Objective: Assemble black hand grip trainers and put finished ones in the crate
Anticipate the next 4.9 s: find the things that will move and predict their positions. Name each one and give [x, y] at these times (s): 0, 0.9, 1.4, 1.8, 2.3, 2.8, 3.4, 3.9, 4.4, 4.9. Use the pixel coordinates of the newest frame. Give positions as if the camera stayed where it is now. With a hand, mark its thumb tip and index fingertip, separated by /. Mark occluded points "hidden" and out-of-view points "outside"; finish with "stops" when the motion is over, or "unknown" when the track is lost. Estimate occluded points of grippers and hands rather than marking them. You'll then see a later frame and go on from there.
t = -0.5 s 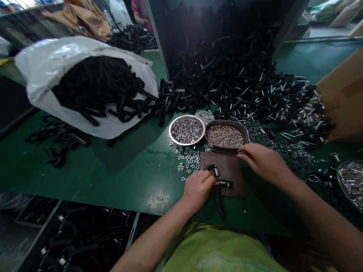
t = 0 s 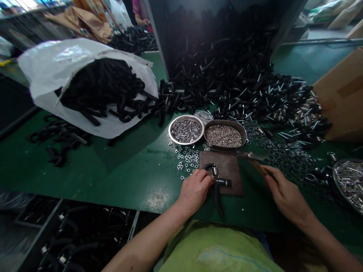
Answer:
black hand grip trainer: [216, 186] [214, 186] [212, 179] [216, 179] [213, 180] [213, 180] [213, 180] [216, 182] stops
wooden-handled hammer: [271, 178] [259, 202] [296, 189] [270, 169] [270, 169] [270, 169] [270, 169] [270, 169] [298, 192] [275, 189]
left hand: [212, 182]/[212, 181] [207, 184]/[207, 174] [217, 184]/[217, 178] [210, 167]/[213, 159] [200, 113]/[199, 113] [204, 116]/[200, 113] [207, 145]/[204, 147] [217, 176]/[217, 176] stops
right hand: [265, 177]/[259, 168] [246, 197]/[231, 182] [266, 171]/[261, 163] [212, 118]/[209, 119] [204, 116]/[203, 116] [220, 126]/[220, 125] [222, 164]/[222, 165] [226, 166]/[225, 161] [275, 179]/[277, 177] [253, 175]/[241, 165]

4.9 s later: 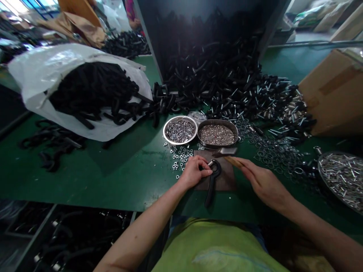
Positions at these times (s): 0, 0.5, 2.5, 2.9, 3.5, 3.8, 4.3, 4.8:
black hand grip trainer: [212, 178] [213, 177] [136, 169] [134, 169] [132, 170] stops
wooden-handled hammer: [260, 179] [253, 178] hidden hidden [286, 178] stops
straight black grip handle: hidden hidden hidden [154, 115] [154, 159] [166, 172] [172, 173] [186, 179]
small steel spring: hidden hidden hidden hidden hidden [246, 133] [218, 175] [210, 176]
left hand: [212, 172]/[209, 171] [212, 172]/[209, 170] [133, 156]/[132, 156] [161, 119]/[155, 114] [163, 154]/[161, 151] [171, 169]/[172, 168] [177, 170]/[180, 166] [206, 180]/[202, 177]

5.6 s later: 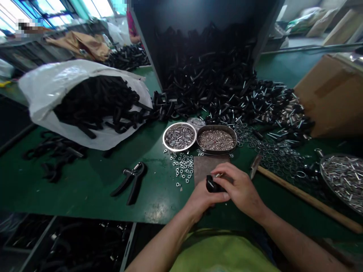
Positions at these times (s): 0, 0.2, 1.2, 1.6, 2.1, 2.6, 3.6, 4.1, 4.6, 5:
straight black grip handle: [212, 185] [216, 193] [217, 187] [213, 195] [203, 188] [214, 192] [206, 181] [203, 180] [208, 185] [207, 184]
small steel spring: [216, 177] [222, 180] [219, 170] [225, 180] [197, 166] [206, 166] [201, 165] [207, 168] [213, 171] [213, 171]
adjusting screw with black knob: hidden hidden hidden hidden [279, 137] [223, 180] [215, 178] [208, 182] [211, 188] [210, 187]
left hand: [230, 195]/[224, 188] [230, 205]/[223, 200] [220, 176]/[222, 188] [220, 185]/[222, 195] [200, 169]/[203, 176] [207, 172]/[211, 175] [206, 173]/[208, 174] [213, 189]/[202, 173] [214, 195]/[206, 176] [214, 195]/[206, 176]
right hand: [216, 178]/[211, 177] [226, 166]/[223, 165] [221, 178]/[215, 178] [252, 149]/[251, 151] [279, 140]/[279, 141] [225, 182]/[218, 179] [215, 179]/[213, 173] [206, 163]/[207, 167] [179, 146]/[179, 144] [182, 139]/[182, 140]

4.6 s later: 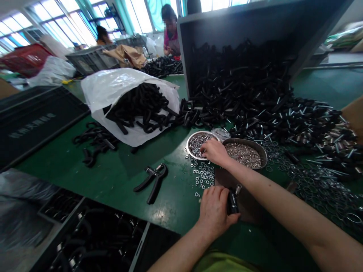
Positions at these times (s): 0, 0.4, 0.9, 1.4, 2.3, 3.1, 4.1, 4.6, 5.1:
straight black grip handle: [231, 203] [231, 202] [231, 202] [231, 202] [231, 202] [231, 203] [230, 200] [232, 204] [224, 200]
small steel spring: [238, 190] [238, 189] [238, 189] [237, 188] [238, 189] hidden [238, 189] [238, 188] [230, 178]
adjusting screw with black knob: [235, 208] [234, 207] [234, 207] [234, 206] [234, 206] [235, 206] [235, 206] [236, 206] [220, 183]
left hand: [238, 217]/[230, 193] [237, 217]/[230, 193] [238, 218]/[230, 193] [238, 218]/[230, 193] [237, 218]/[230, 192] [237, 216]/[230, 193] [236, 215]/[228, 183] [238, 214]/[236, 189] [217, 177]/[226, 186]
right hand: [202, 155]/[202, 153] [207, 149]/[207, 150] [206, 153]/[204, 154] [204, 155]/[203, 155] [206, 153]/[206, 154] [234, 190]/[234, 193] [218, 133]/[216, 133] [220, 130]/[218, 129] [245, 183]/[246, 183]

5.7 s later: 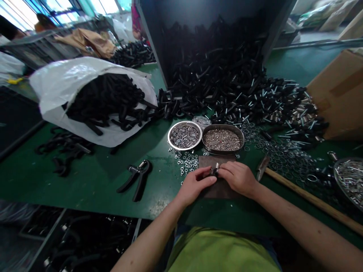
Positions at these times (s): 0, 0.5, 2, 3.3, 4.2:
straight black grip handle: [209, 178] [214, 185] [210, 183] [203, 184] [213, 186]
small steel spring: [217, 167] [222, 174] [218, 172] [211, 165] [225, 176]
adjusting screw with black knob: [210, 180] [218, 188] [215, 187] [203, 172] [218, 189]
left hand: [216, 179]/[214, 170] [221, 197]/[214, 176] [217, 192]/[211, 173] [199, 168]/[208, 171] [222, 196]/[215, 175]
right hand: [221, 175]/[217, 174] [266, 179]/[267, 174] [275, 182]/[278, 178] [215, 174]/[215, 176] [244, 178]/[239, 169]

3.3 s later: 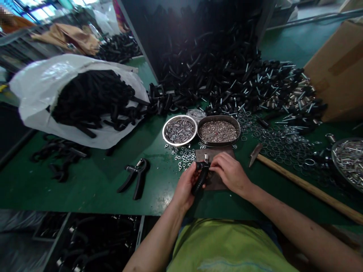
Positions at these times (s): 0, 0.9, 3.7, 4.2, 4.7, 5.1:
straight black grip handle: [200, 178] [211, 178] hidden [228, 180] [228, 193] [232, 204]
small steel spring: [206, 158] [222, 168] hidden [226, 159] [224, 160] [223, 168]
adjusting screw with black knob: [199, 165] [216, 180] hidden hidden hidden [239, 184]
hooked black grip handle: hidden hidden [130, 113] [138, 138] [206, 177] [210, 183]
left hand: [195, 162]/[204, 164] [220, 187]/[213, 167] [137, 116]/[129, 114] [131, 128]/[144, 128] [228, 184]/[216, 173] [235, 195]/[220, 180]
right hand: [211, 166]/[211, 168] [241, 167]/[236, 159] unknown

